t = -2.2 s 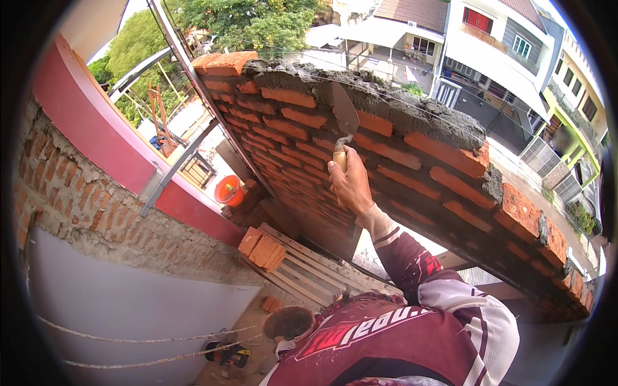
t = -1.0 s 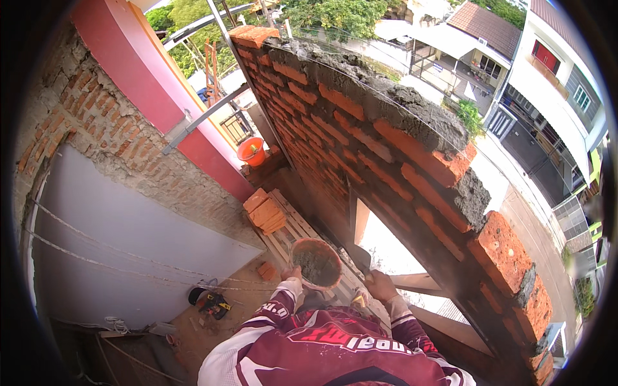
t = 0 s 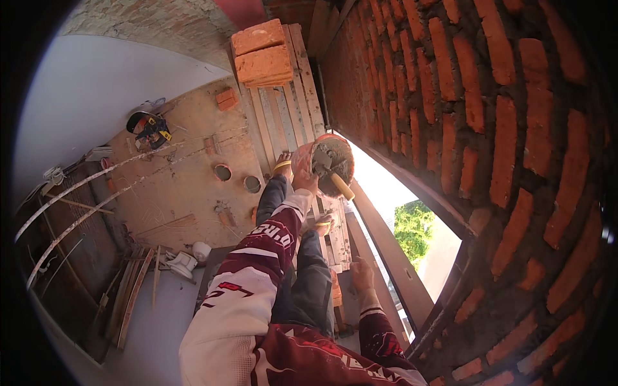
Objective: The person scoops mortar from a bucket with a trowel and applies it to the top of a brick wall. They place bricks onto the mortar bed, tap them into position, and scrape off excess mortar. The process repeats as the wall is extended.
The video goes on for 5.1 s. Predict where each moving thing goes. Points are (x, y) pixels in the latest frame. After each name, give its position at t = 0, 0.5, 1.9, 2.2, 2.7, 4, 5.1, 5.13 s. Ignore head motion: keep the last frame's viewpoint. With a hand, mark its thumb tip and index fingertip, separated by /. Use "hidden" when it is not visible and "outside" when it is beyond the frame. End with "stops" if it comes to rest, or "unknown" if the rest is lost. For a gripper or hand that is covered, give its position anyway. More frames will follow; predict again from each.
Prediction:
steel trowel with wooden handle: (333, 177) (301, 137) stops
orange mortar bucket: (324, 166) (292, 132) stops
red clay brick: (263, 64) (263, 64) (307, 136) (344, 216) (479, 304) hidden hidden hidden
left hand: (315, 175)/(308, 179) (275, 147)/(263, 151) (253, 59)/(249, 30) (247, 78)/(238, 54) unknown
right hand: (351, 263)/(356, 257) (323, 197)/(324, 187) (300, 145)/(316, 130) (340, 228)/(355, 214) (441, 384)/(497, 280) unknown

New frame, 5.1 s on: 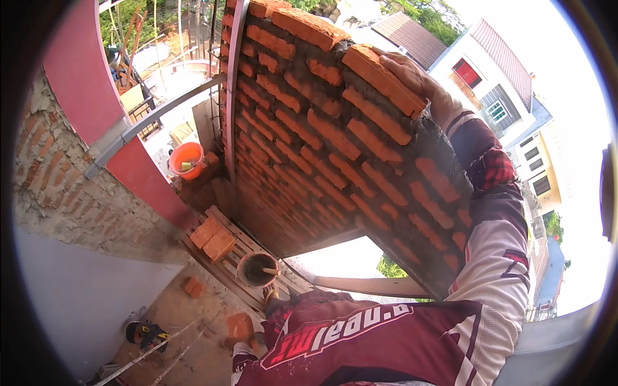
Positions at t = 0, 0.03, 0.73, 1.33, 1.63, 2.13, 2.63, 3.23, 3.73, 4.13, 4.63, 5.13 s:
red clay brick: hidden hidden hidden hidden hidden (251, 253) (475, 159) (465, 150) (449, 139) stops
right hand: (382, 57)/(375, 49) (381, 56)/(375, 49) (361, 31)/(356, 27) (362, 23)/(364, 10) (370, 31)/(371, 16) (351, 170)/(341, 128) (496, 204)/(486, 141) (473, 166)/(466, 134) (461, 159)/(452, 126) (478, 114)/(464, 97) (453, 112)/(439, 95) (440, 108)/(432, 87)

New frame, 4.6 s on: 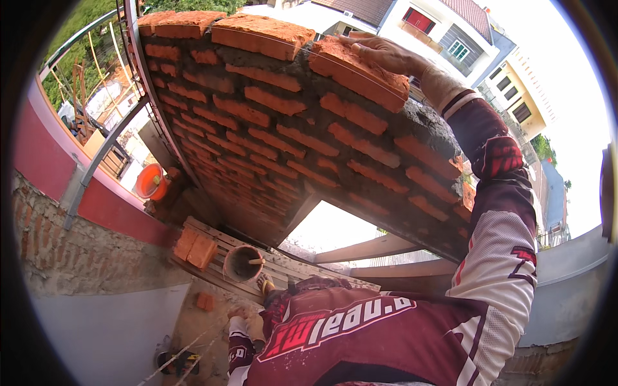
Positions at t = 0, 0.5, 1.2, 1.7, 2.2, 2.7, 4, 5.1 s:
steel trowel with wooden handle: (251, 262) (251, 262) (251, 262) (248, 262) (243, 254) (204, 114) (387, 137) (219, 170)
left hand: (243, 304)/(243, 306) (241, 311)/(240, 311) (291, 311)/(281, 322) (311, 320)/(284, 325) (309, 313)/(282, 322) (273, 305)/(266, 308) (267, 315)/(265, 314) (263, 333)/(263, 336)
right hand: (349, 40)/(335, 31) (332, 41)/(323, 26) (339, 285)/(344, 281) (260, 268)/(257, 262) (257, 258)/(256, 249) (231, 138)/(231, 117) (412, 173)/(415, 145) (258, 180)/(258, 172)

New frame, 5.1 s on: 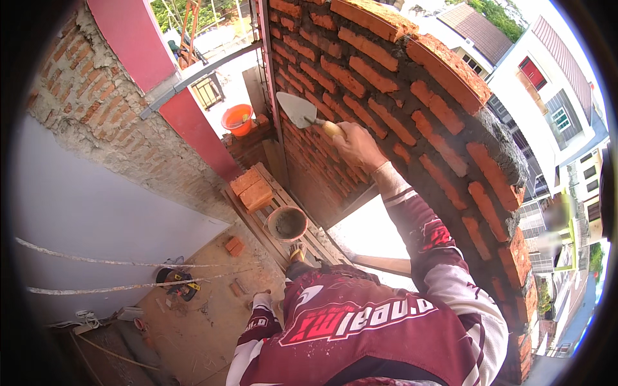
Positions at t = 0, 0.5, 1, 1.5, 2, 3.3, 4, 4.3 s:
steel trowel with wooden handle: (305, 115) (345, 43) (424, 102) (486, 170) (451, 235) (565, 63) outside outside
left hand: (268, 291)/(266, 293) (263, 267)/(264, 269) (274, 274)/(269, 272) (284, 271)/(277, 267) (288, 283)/(283, 278) (390, 138)/(383, 122) (396, 45)/(362, 22) (402, 46)/(366, 24)
right hand: (336, 137)/(339, 133) (334, 75)/(350, 60) (406, 146)/(423, 124) (453, 212)/(467, 192) (421, 259)/(432, 246) (540, 57)/(534, 45) outside outside

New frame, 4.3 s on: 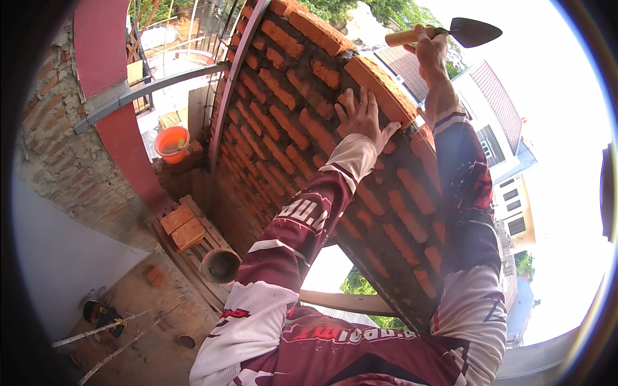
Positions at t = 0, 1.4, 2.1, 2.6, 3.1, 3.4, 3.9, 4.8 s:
steel trowel with wooden handle: (454, 33) (430, 46) (433, 61) (476, 98) (499, 118) (504, 137) (495, 144) (391, 170)
left hand: (397, 125)/(368, 91) (398, 126)/(369, 93) (397, 126)/(369, 93) (414, 157)/(410, 136) (414, 156)/(410, 135) (413, 155)/(408, 133) (371, 203)/(374, 182) (229, 329)/(230, 322)
right hand: (410, 24)/(416, 29) (414, 44)/(419, 49) (413, 58)/(422, 54) (454, 98)/(457, 97) (472, 114)/(474, 115) (481, 133)/(483, 133) (482, 144)/(488, 137) (397, 202)/(396, 192)

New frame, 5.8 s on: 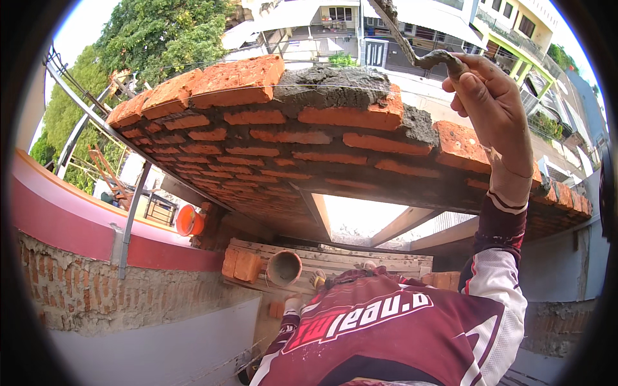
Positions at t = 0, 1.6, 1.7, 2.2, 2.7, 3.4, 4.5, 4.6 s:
steel trowel with wooden handle: (406, 46) hidden (444, 279) (427, 284) (405, 266) (368, 236) (350, 237) (352, 223)
orange mortar bucket: (284, 268) (284, 268) (284, 268) (280, 263) (274, 282) (279, 251) (349, 232) (349, 230)
left hand: (306, 297)/(302, 294) (336, 301)/(332, 302) (319, 284)/(320, 291) (290, 278)/(296, 281) (276, 293)/(283, 297) (269, 262)/(268, 264) (315, 238)/(313, 223) (317, 235)/(317, 218)
right hand: (464, 72)/(446, 59) (452, 287)/(461, 281) (450, 285)/(460, 277) (431, 291)/(444, 285) (393, 283)/(394, 279) (382, 253)/(386, 250) (374, 238)/(372, 235) (363, 224)/(365, 221)

